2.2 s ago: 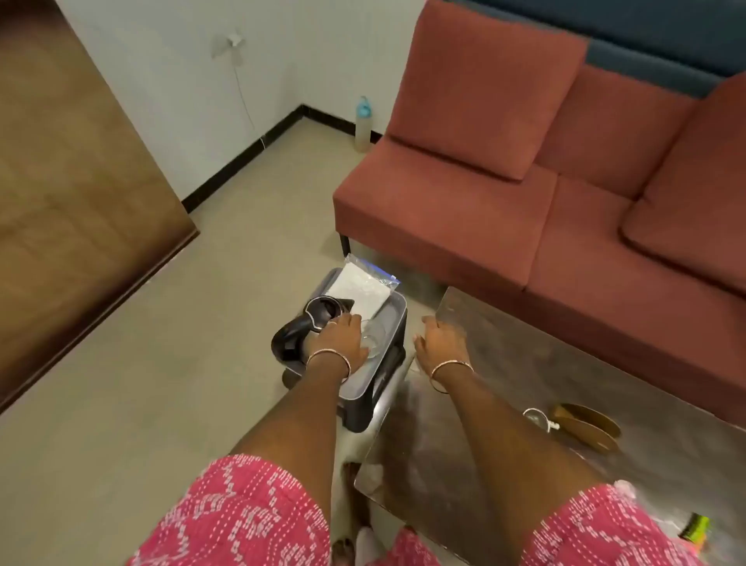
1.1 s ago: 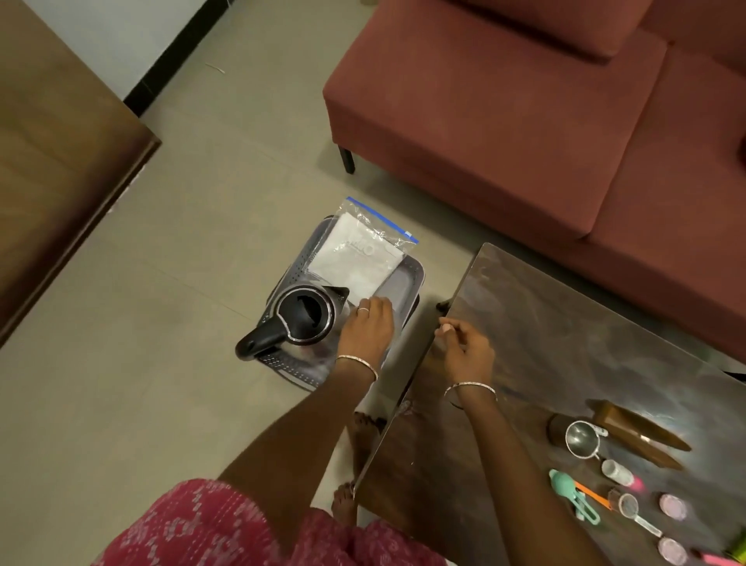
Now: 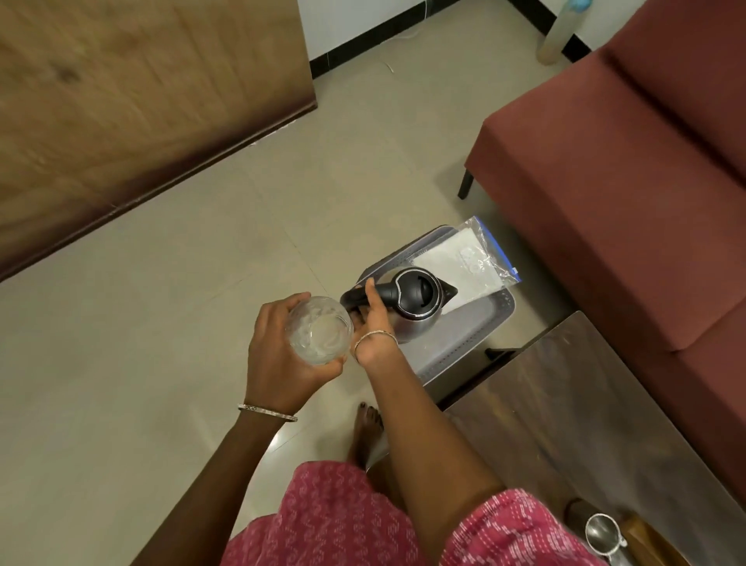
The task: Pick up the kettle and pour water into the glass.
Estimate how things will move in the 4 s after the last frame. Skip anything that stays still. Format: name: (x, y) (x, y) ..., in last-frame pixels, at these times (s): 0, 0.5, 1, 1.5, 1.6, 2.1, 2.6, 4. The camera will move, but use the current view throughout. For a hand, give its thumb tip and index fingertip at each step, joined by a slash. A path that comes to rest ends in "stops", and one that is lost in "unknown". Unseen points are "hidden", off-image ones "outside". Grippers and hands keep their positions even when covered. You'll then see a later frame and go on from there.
clear drinking glass: (319, 331) (329, 322) (349, 327) (390, 377) (415, 400) outside hidden hidden
steel kettle with black handle: (408, 300) (428, 310) (445, 306) (532, 434) (563, 493) outside hidden hidden
left hand: (343, 360)/(308, 299) (351, 356)/(320, 291) (370, 367)/(348, 294) (409, 426)/(392, 331) (430, 453)/(422, 350) outside unknown
right hand: (364, 278)/(354, 287) (392, 332)/(389, 338) (441, 340)/(450, 363) (593, 519)/(609, 562) outside unknown

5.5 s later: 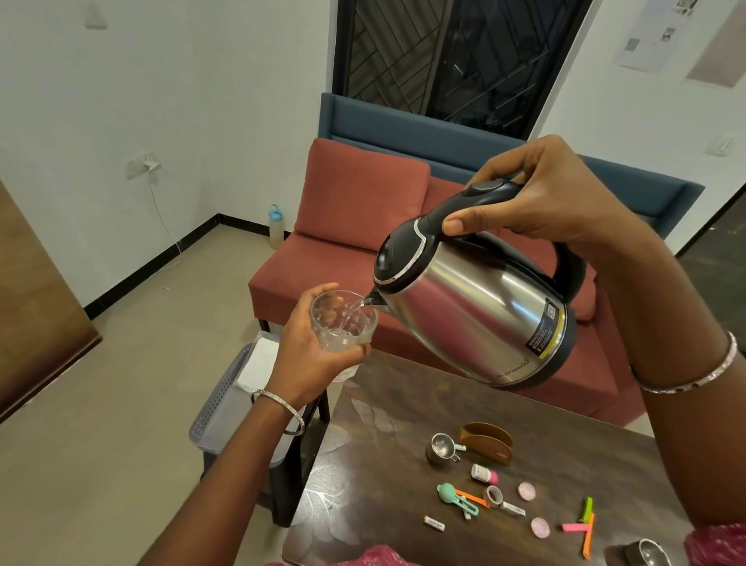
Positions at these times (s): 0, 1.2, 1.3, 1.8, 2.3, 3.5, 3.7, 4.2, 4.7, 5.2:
steel kettle with black handle: (474, 300) (468, 299) (467, 299) (468, 297) (469, 296) (463, 301) (463, 304) (463, 309) stops
left hand: (370, 350)/(341, 289) (369, 347)/(339, 288) (368, 348)/(338, 289) (367, 354)/(337, 291) (369, 349)/(339, 288) (365, 353)/(335, 294) (364, 356)/(334, 296) (364, 358)/(333, 298) (362, 362)/(333, 301) (359, 362)/(331, 301)
right hand: (452, 219)/(456, 202) (445, 219)/(451, 204) (445, 220)/(450, 204) (443, 217)/(449, 199) (445, 215)/(449, 200) (433, 225)/(436, 206) (431, 230)/(434, 210) (432, 230)/(433, 213) (428, 231)/(428, 212) (424, 236)/(426, 217)

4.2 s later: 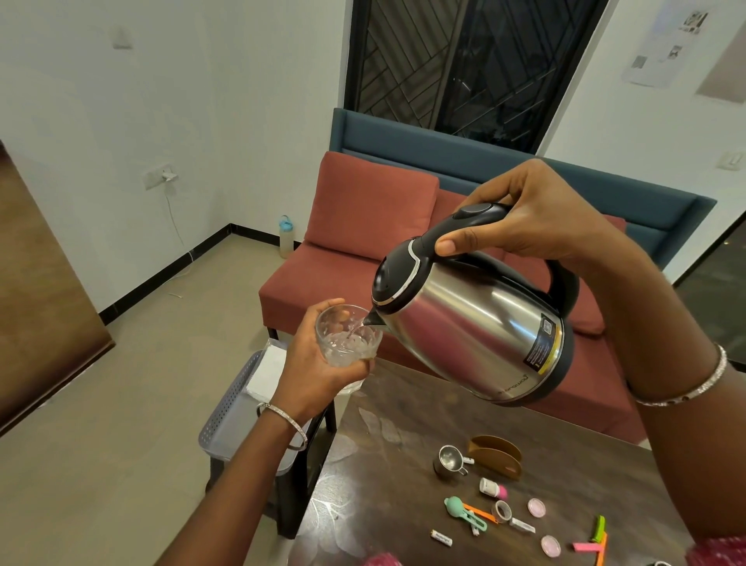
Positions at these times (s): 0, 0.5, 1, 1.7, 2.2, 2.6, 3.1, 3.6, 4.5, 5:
right hand: (444, 240)/(444, 224) (440, 241)/(440, 223) (436, 246)/(438, 228) (440, 249)/(439, 231) (442, 252)/(441, 232) (442, 252)/(440, 232) (439, 252)/(435, 232) (435, 253)/(432, 231) (440, 250)/(435, 228) (447, 251)/(437, 227)

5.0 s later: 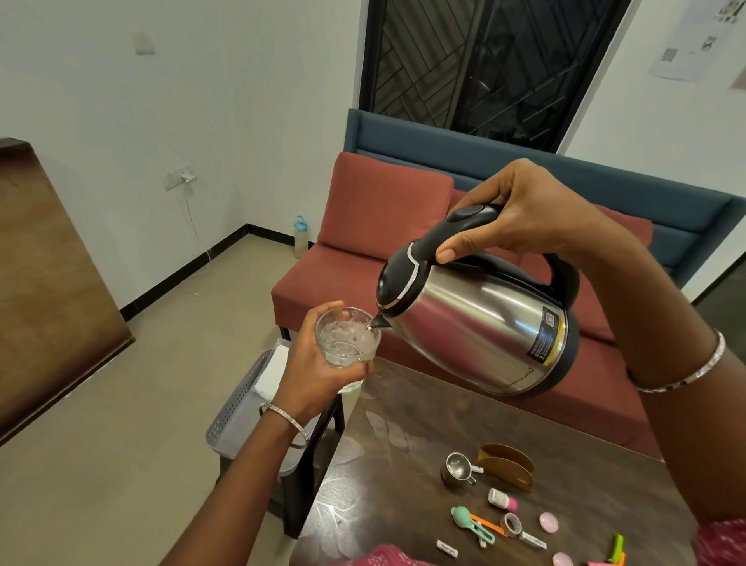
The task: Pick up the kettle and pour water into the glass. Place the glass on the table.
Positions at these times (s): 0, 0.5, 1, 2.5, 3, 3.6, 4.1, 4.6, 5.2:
clear drinking glass: (347, 340) (359, 338) (370, 337) (200, 387) (175, 377) (169, 391) (160, 399) (160, 405) (181, 390)
steel kettle with black handle: (478, 312) (485, 308) (489, 304) (299, 396) (284, 398) (270, 400) (260, 406) (265, 398) (261, 402)
left hand: (376, 367)/(346, 306) (384, 365)/(356, 308) (397, 364)/(366, 308) (232, 401)/(194, 367) (200, 385)/(170, 364) (192, 399)/(163, 382) (184, 407)/(154, 391) (184, 418)/(152, 392) (202, 404)/(176, 375)
right hand: (442, 252)/(435, 227) (454, 254)/(446, 225) (465, 255)/(455, 228) (342, 321)/(333, 354) unknown

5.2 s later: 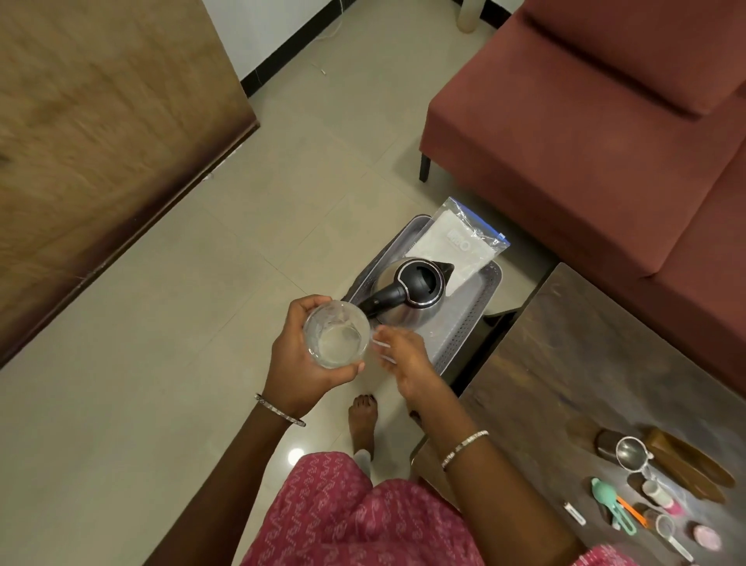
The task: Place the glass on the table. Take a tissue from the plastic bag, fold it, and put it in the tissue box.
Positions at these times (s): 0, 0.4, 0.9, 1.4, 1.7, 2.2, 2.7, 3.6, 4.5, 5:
clear drinking glass: (338, 335) (429, 390) outside outside outside outside outside outside outside outside
left hand: (366, 369)/(330, 304) (475, 463)/(451, 374) outside outside outside outside outside outside outside outside
right hand: (375, 332)/(372, 331) (459, 434)/(453, 373) outside outside outside outside outside outside outside outside

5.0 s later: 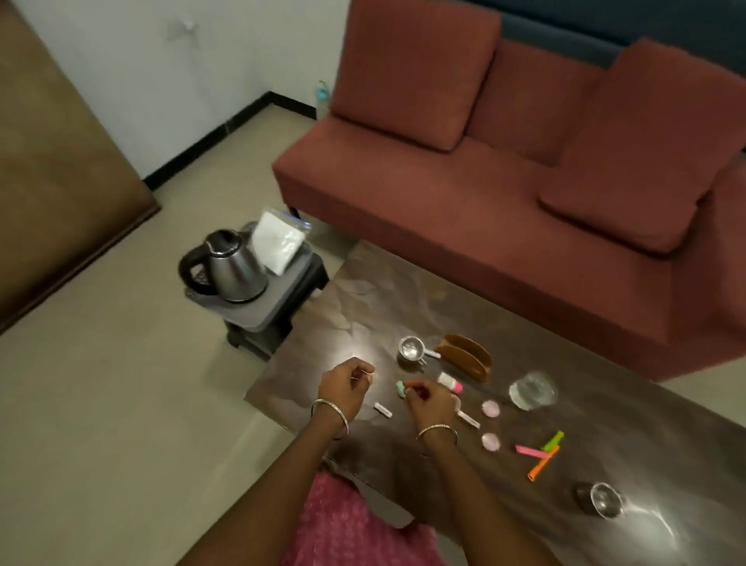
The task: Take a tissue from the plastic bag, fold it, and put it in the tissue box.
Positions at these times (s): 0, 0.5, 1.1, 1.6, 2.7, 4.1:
zip plastic bag of tissues: (279, 239) (279, 239) (279, 239) (279, 236) (304, 256) (394, 304)
left hand: (366, 379)/(373, 376) (262, 295)/(269, 291) (217, 205)/(221, 200) (236, 213)/(239, 213) (312, 225)/(314, 222) (387, 232)/(394, 232)
right hand: (412, 394)/(407, 388) (320, 309)/(314, 305) (292, 242)/(291, 240) (298, 225)/(308, 233) (323, 238)/(317, 228) (480, 275)/(476, 278)

